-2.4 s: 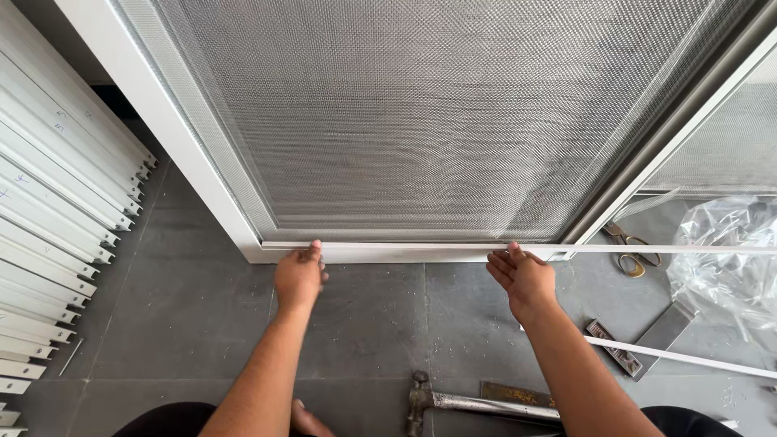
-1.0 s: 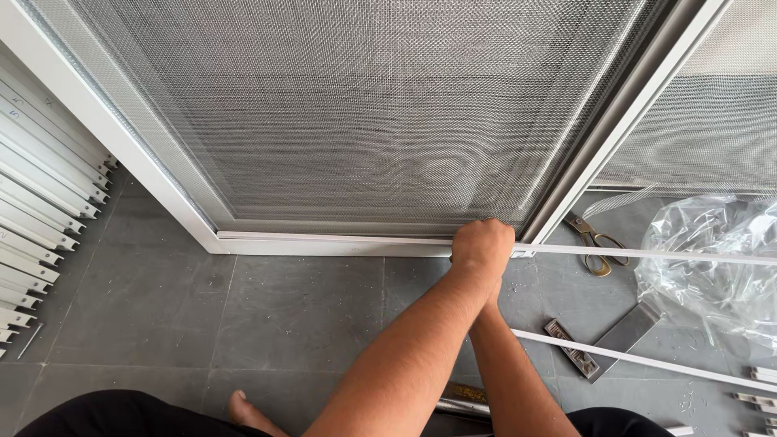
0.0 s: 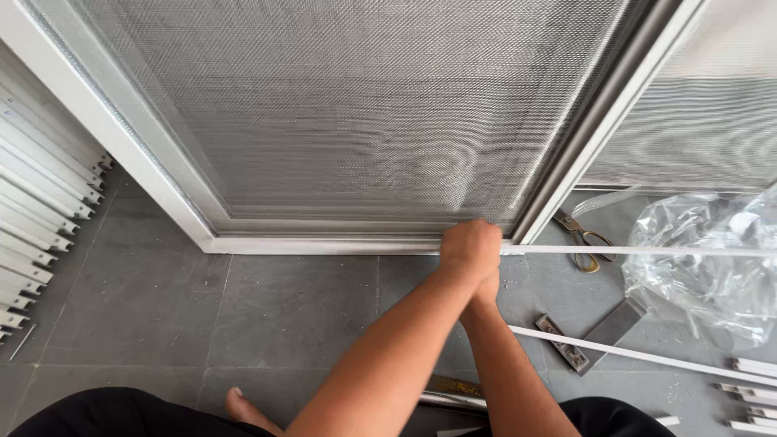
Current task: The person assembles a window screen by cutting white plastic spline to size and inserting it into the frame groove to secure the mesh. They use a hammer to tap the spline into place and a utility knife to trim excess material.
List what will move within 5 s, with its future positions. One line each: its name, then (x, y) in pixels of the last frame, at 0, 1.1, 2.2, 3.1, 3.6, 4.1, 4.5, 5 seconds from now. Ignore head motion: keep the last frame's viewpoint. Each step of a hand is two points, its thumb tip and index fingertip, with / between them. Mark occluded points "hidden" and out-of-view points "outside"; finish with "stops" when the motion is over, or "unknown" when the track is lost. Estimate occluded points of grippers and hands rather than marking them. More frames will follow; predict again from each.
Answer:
white-framed mesh window screen: (358, 79) (358, 79) (358, 79) outside outside outside (401, 2) (364, 69)
shorter white plastic spline strip: (528, 249) (764, 308) (719, 316) stops
left hand: (490, 247)/(487, 244) (469, 289)/(473, 265) outside outside outside (133, 62)/(116, 52) (285, 215)/(293, 214) (292, 257)/(297, 262)
right hand: (472, 244)/(462, 245) (613, 279)/(613, 274) (656, 82)/(669, 75) outside outside outside outside outside

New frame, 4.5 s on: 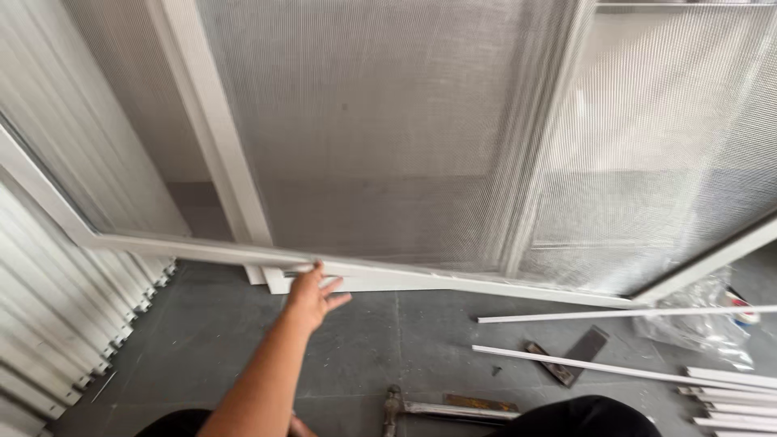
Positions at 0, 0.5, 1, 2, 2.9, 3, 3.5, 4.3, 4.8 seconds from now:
white-framed mesh window screen: (407, 109) (363, 151) (388, 159) (422, 197) stops
longer white plastic spline strip: (656, 376) (656, 376) (656, 376) (719, 359) (561, 343) (506, 367) (486, 331) (450, 349) (443, 357)
left hand: (321, 262)/(324, 264) (323, 301)/(323, 308) (335, 317)/(331, 320) (450, 334)/(441, 326) (363, 376)/(363, 375) (389, 381)/(382, 379) (401, 357)/(388, 354) (373, 364)/(368, 368) (370, 376)/(362, 380)
right hand: (510, 63)/(521, 35) (426, 90)/(430, 63) (570, 110)/(596, 74) (473, 336)/(477, 327) (492, 352)/(490, 346) (472, 366)/(472, 361) (500, 332)/(508, 323) (467, 354)/(473, 339) (465, 355)/(471, 347)

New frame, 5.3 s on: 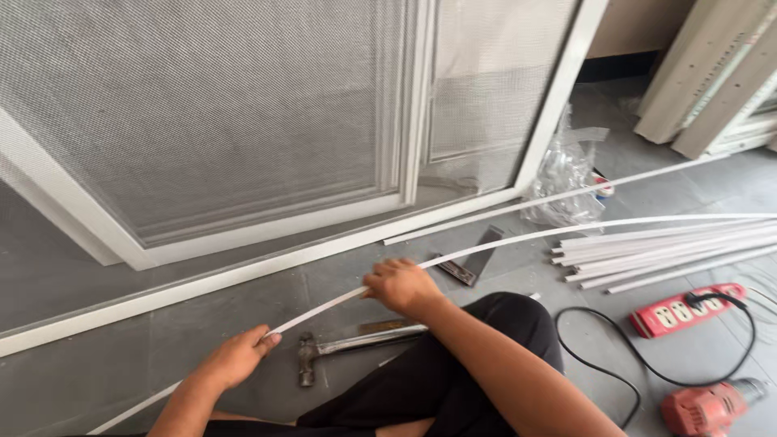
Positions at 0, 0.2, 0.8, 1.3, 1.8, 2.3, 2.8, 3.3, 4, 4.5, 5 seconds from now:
longer white plastic spline strip: (425, 263) (432, 253) (422, 241) (399, 212) (363, 262) (365, 268) (365, 254) (373, 239) (391, 217) (388, 211) (376, 220)
left hand: (272, 337)/(264, 341) (269, 324)/(260, 324) (251, 334)/(246, 349) (237, 324)/(228, 326) (295, 300)/(288, 296) (218, 352)/(210, 346) (238, 320)/(234, 307) (258, 291)/(254, 280) (228, 274)/(232, 259) (206, 270)/(198, 262) (206, 272)/(199, 267)
right hand: (369, 293)/(373, 281) (394, 270)/(397, 260) (411, 248)/(410, 232) (415, 215)/(411, 200) (405, 251)/(405, 244) (403, 262)/(392, 246) (510, 199)/(510, 192) (491, 191)/(484, 187) (496, 183)/(482, 183) (466, 185)/(456, 189) (408, 247)/(403, 247)

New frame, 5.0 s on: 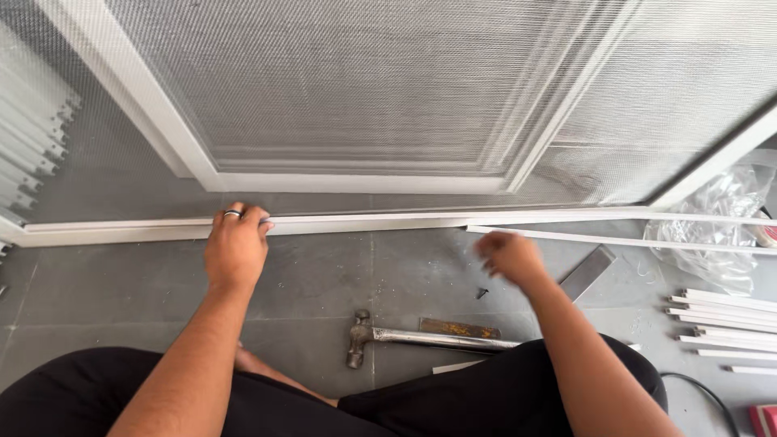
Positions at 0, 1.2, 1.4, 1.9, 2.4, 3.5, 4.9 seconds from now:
longer white plastic spline strip: (461, 215) (477, 218) (459, 219) (452, 215) (456, 216) (472, 216) (478, 253)
flat rusty cutting blade: (459, 328) (590, 248) (587, 236) (606, 224) (618, 225) (685, 207) (702, 262)
left hand: (271, 224)/(265, 217) (268, 229)/(260, 225) (253, 229)/(248, 226) (267, 233)/(257, 228) (527, 213)/(528, 209) (525, 212)/(525, 210) (568, 247)/(573, 235)
right hand: (484, 251)/(477, 249) (590, 217)/(594, 228) (591, 217)/(593, 224) (583, 203)/(578, 215) (584, 203)/(576, 218) (653, 227)/(645, 227) (662, 250)/(664, 251)

